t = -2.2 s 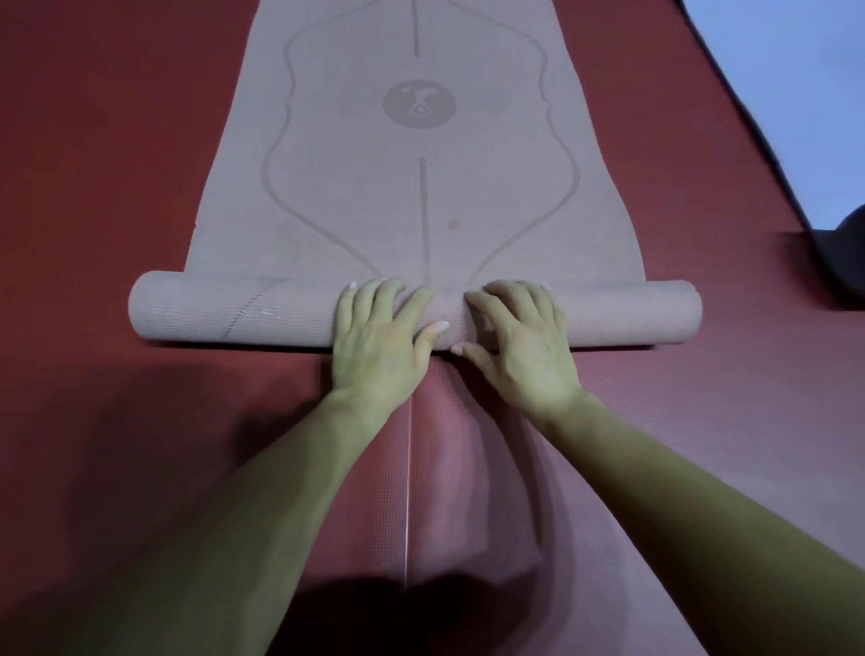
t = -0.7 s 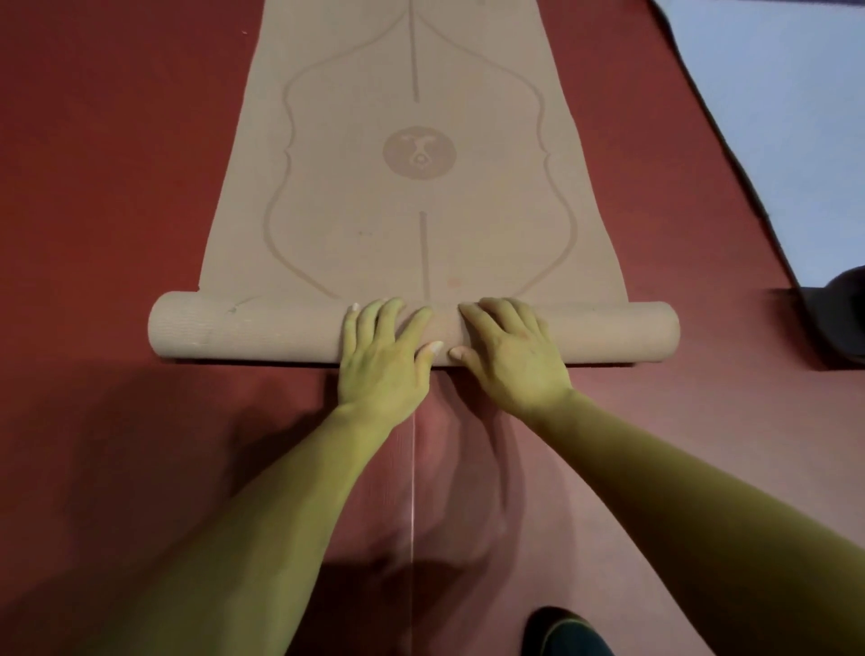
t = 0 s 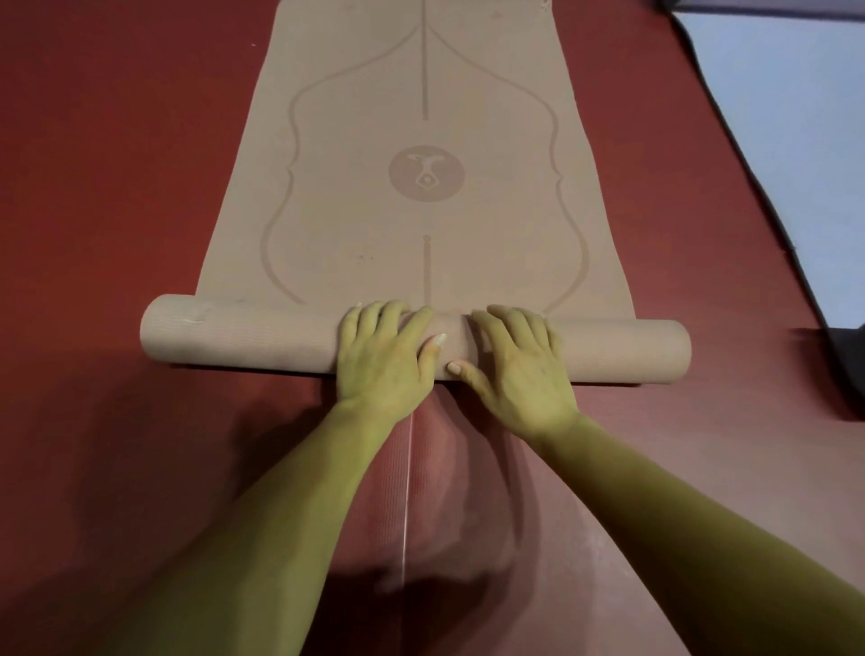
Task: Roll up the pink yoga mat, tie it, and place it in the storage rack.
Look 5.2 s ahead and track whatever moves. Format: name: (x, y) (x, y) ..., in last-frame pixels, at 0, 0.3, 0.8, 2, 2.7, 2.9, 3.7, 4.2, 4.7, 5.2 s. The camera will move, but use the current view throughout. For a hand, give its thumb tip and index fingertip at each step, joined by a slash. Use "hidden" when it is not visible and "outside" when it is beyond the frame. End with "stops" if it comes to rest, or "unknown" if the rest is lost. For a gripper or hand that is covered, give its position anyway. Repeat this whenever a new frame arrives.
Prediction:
pink yoga mat: (422, 277) (423, 271) (424, 263) (437, 214) (433, 192) (430, 184) (419, 143) (414, 127) (427, 127) (426, 121)
left hand: (430, 335)/(418, 317) (430, 334)/(417, 305) (433, 325)/(420, 296) (439, 254)/(417, 231) (440, 254)/(421, 224) (442, 235)/(422, 213) (442, 188)/(427, 171) (442, 180)/(431, 167) (439, 176)/(429, 157) (440, 174)/(425, 152)
right hand: (455, 357)/(482, 317) (461, 350)/(481, 315) (465, 340)/(486, 300) (468, 279)/(490, 244) (469, 257)/(490, 221) (466, 245)/(492, 211) (457, 211)/(478, 178) (463, 208)/(480, 169) (464, 184)/(480, 153) (458, 171)/(477, 147)

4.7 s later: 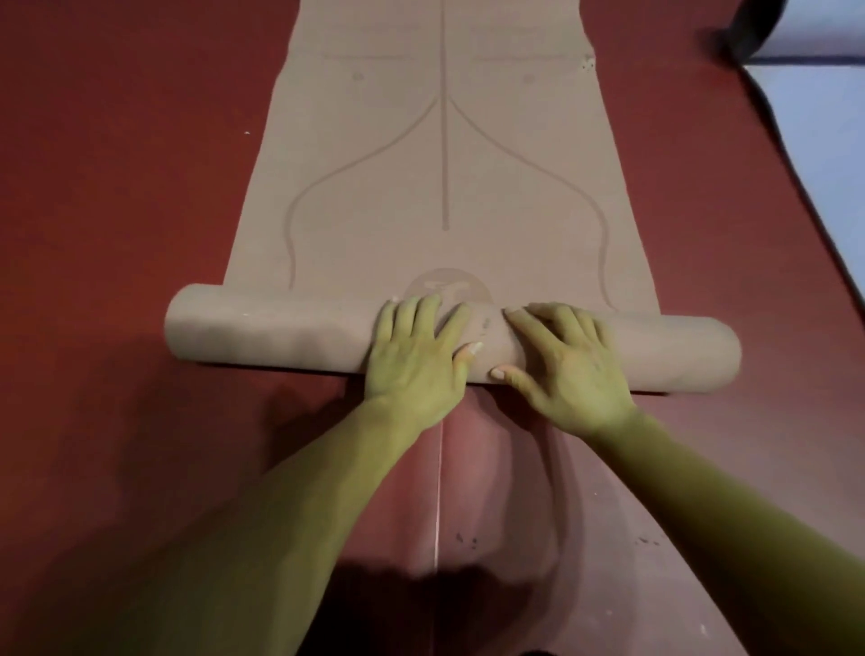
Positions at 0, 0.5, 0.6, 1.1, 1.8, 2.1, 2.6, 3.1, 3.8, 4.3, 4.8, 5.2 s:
pink yoga mat: (450, 281) (449, 272) (448, 270) (447, 249) (450, 225) (455, 216) (463, 194) (468, 173) (451, 138) (445, 104) (455, 105) (459, 98)
left hand: (466, 345)/(453, 310) (467, 341)/(447, 302) (466, 332)/(450, 296) (457, 306)/(444, 274) (458, 275)/(443, 245) (468, 275)/(447, 239) (468, 240)/(444, 212) (470, 220)/(448, 196) (465, 194)/(449, 166) (466, 134)/(453, 141) (475, 149)/(460, 139) (473, 151)/(464, 130)
right hand: (498, 364)/(518, 310) (490, 342)/(513, 298) (488, 343)/(515, 299) (486, 317)/(514, 271) (490, 304)/(525, 249) (493, 279)/(520, 236) (501, 264)/(521, 225) (495, 243)/(518, 212) (491, 200)/(515, 169) (489, 165)/(510, 139) (490, 179)/(513, 145) (495, 166)/(517, 125)

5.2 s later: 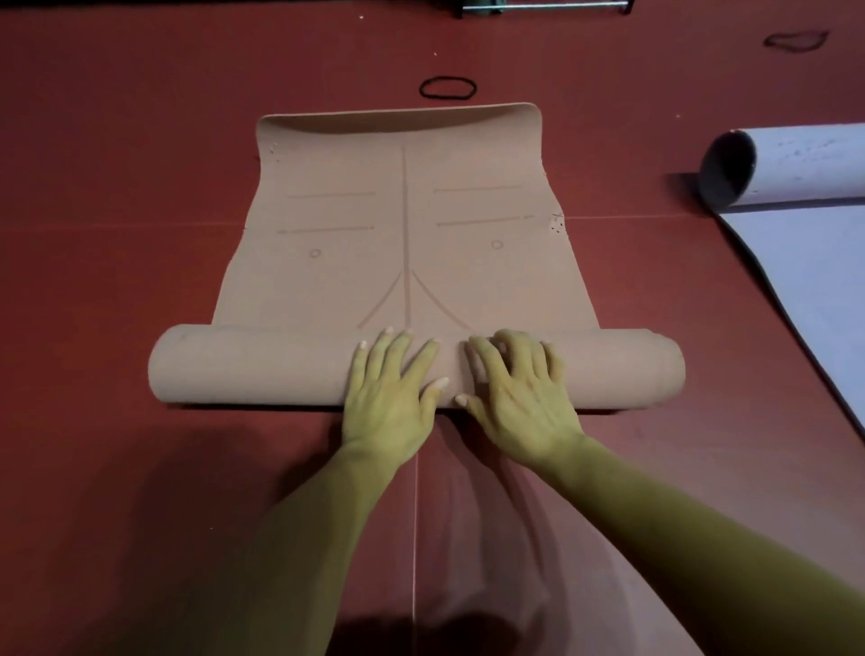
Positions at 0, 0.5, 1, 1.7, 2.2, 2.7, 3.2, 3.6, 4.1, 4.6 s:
pink yoga mat: (414, 318) (413, 302) (409, 285) (387, 253) (394, 240) (400, 221) (407, 204) (409, 193) (414, 184) (399, 170)
left hand: (434, 378)/(423, 344) (433, 354)/(417, 325) (429, 333)/(413, 300) (417, 307)/(408, 263) (416, 280)/(405, 251) (412, 251)/(402, 232) (410, 230)/(397, 214) (412, 214)/(398, 202) (410, 208)/(410, 195) (413, 200)/(407, 189)
right hand: (460, 394)/(482, 345) (467, 372)/(480, 332) (460, 337)/(478, 299) (445, 315)/(461, 263) (435, 287)/(458, 257) (436, 271)/(462, 243) (435, 252)/(461, 220) (437, 222)/(465, 201) (434, 203)/(459, 191) (429, 195)/(444, 164)

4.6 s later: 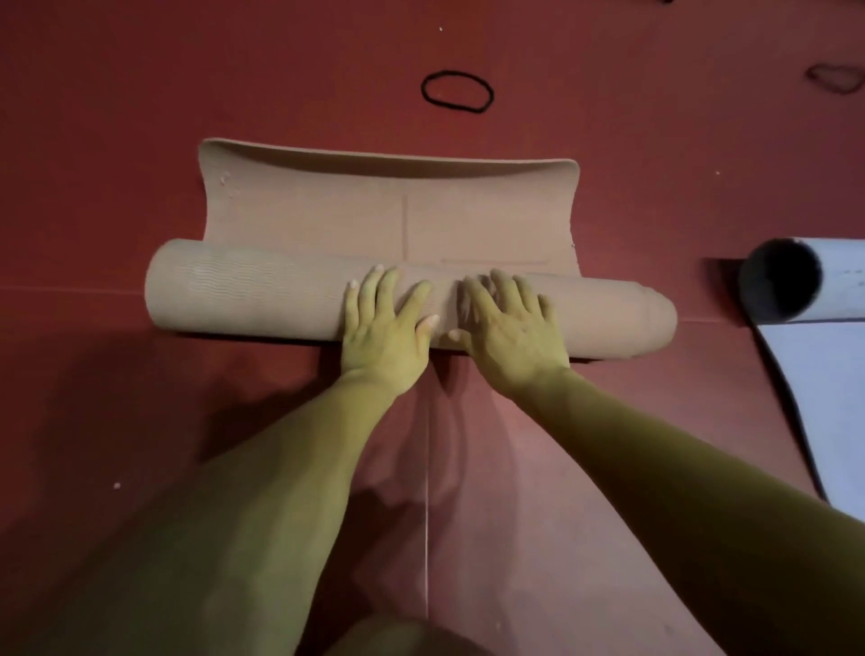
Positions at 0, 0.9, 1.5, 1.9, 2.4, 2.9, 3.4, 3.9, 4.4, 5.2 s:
pink yoga mat: (411, 275) (425, 235) (430, 221) (430, 216) (429, 209) (431, 197) (433, 190) (434, 195) (439, 215) (437, 222)
left hand: (428, 319)/(417, 289) (425, 236)/(415, 219) (414, 217)/(403, 203) (413, 229)/(401, 211) (414, 196)/(403, 188) (417, 176)/(405, 178) (421, 152)/(414, 155) (419, 165)/(417, 162) (416, 214)/(411, 186) (425, 224)/(414, 176)
right hand: (453, 326)/(472, 276) (445, 259)/(468, 235) (443, 238)/(465, 219) (446, 220)/(464, 204) (446, 208)/(463, 191) (447, 183)/(463, 182) (443, 158)/(456, 152) (442, 168)/(463, 164) (457, 187)/(463, 186) (464, 181)/(470, 203)

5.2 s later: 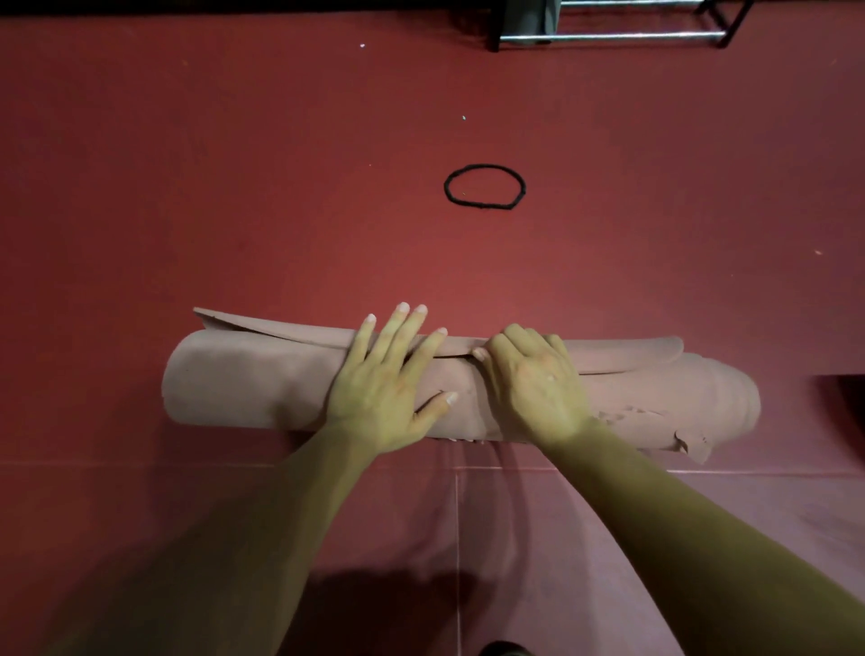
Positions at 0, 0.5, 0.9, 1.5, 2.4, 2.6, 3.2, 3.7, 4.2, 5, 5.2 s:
pink yoga mat: (459, 387) (464, 385) (448, 422) (449, 441) (549, 148) outside hidden hidden hidden hidden outside
left hand: (446, 387)/(431, 326) (454, 382)/(438, 350) (545, 403)/(536, 381) (634, 430)/(627, 401) outside unknown
right hand: (489, 342)/(500, 363) (508, 360)/(515, 365) (588, 402)/(598, 402) (666, 453)/(686, 485) outside unknown

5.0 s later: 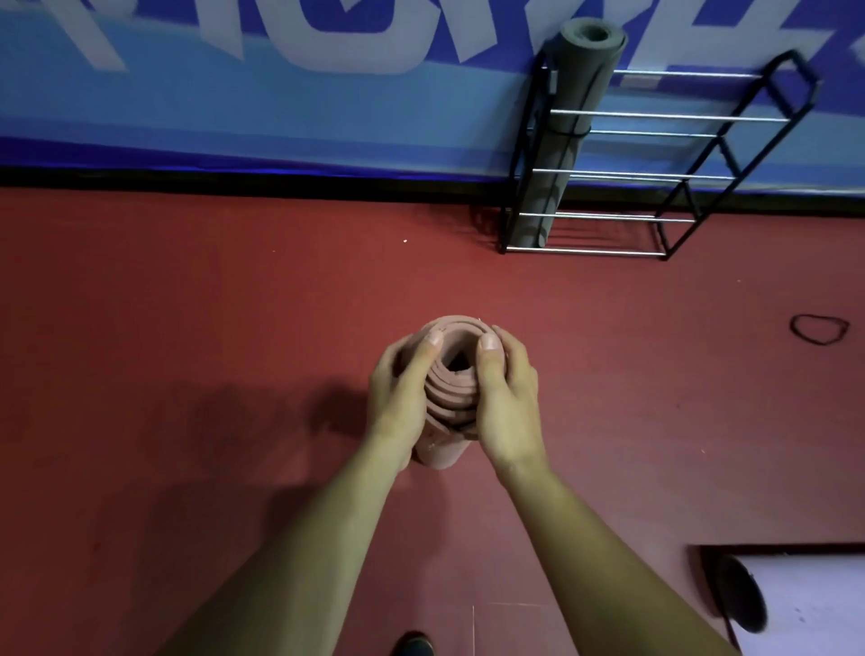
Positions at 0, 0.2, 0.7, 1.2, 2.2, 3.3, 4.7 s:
pink yoga mat: (451, 392) (446, 382) (447, 374) (450, 384) (450, 378) (446, 382) (568, 223)
left hand: (439, 337)/(433, 337) (436, 350)/(431, 345) (420, 330)/(427, 328) (421, 333)/(439, 330) (387, 304)/(417, 323) (393, 341)/(405, 340) (565, 158)/(521, 129)
right hand: (485, 334)/(486, 322) (476, 344)/(507, 317) (459, 341)/(480, 337) (476, 326)/(479, 328) (477, 328)/(489, 317) (433, 391)/(504, 342) (628, 171)/(657, 145)

